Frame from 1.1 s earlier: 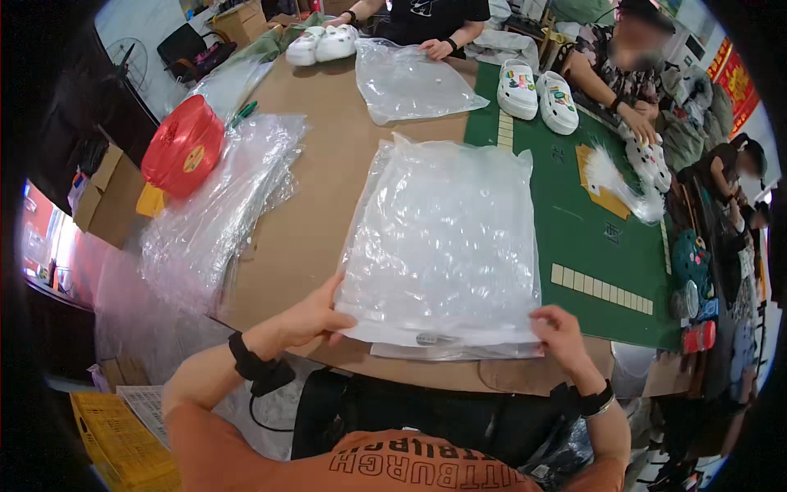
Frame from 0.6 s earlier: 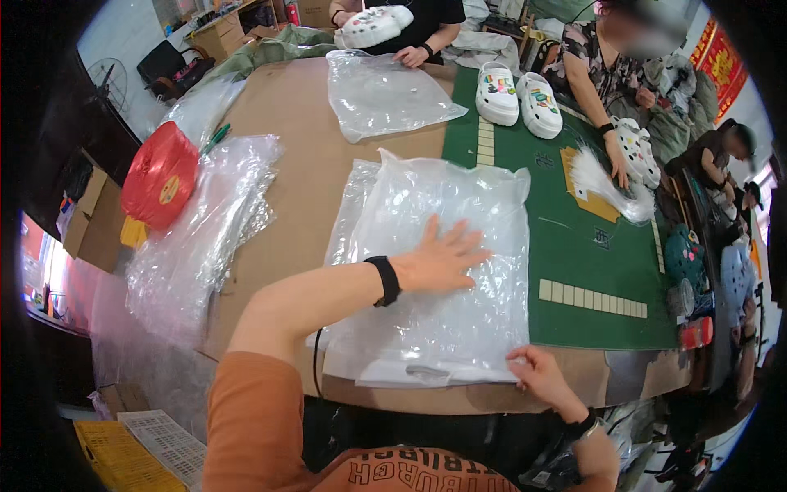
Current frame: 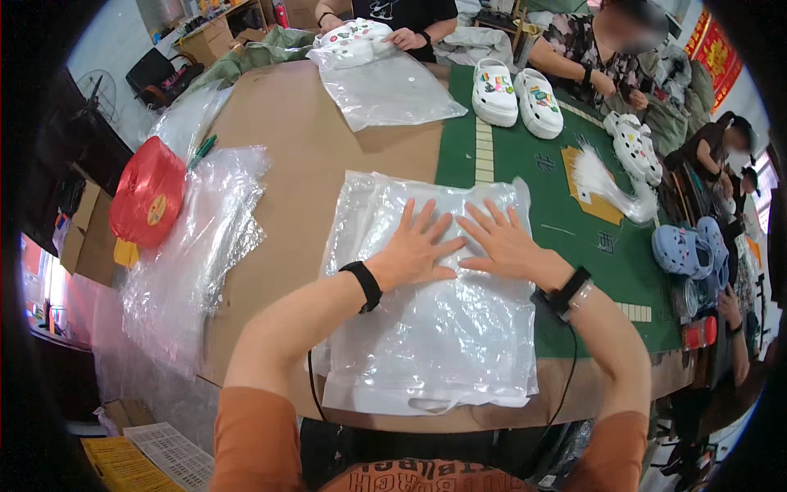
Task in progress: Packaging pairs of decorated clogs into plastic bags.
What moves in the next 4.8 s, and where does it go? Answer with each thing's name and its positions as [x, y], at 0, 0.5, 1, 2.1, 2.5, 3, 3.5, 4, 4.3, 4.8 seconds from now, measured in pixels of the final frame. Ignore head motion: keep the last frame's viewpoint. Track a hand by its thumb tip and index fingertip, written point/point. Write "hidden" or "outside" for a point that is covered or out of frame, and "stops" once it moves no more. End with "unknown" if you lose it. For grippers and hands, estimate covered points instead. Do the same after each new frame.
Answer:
translucent white plastic bag: [437, 293] [433, 293] [442, 306] [476, 300] [494, 272] stops
pair of blue decorated clogs: [692, 256] [692, 256] [692, 256] [692, 256] [692, 256] [694, 257] [687, 247] [705, 218] [678, 249] [634, 274]
left hand: [453, 274]/[463, 236] [400, 249]/[392, 199] [384, 304]/[363, 254] [513, 370]/[539, 344] [572, 384]/[589, 360] [562, 394]/[581, 372] [572, 390]/[590, 369] [571, 390]/[589, 369] [576, 387]/[598, 367] [580, 371]/[597, 356]
right hand: [468, 268]/[462, 220] [488, 261]/[499, 212] [514, 325]/[533, 282] [674, 303]/[676, 291] [709, 290]/[712, 287] [710, 267]/[714, 259] [704, 254]/[707, 248] [728, 223]/[730, 219] [719, 242]/[718, 242] [686, 272]/[677, 273]

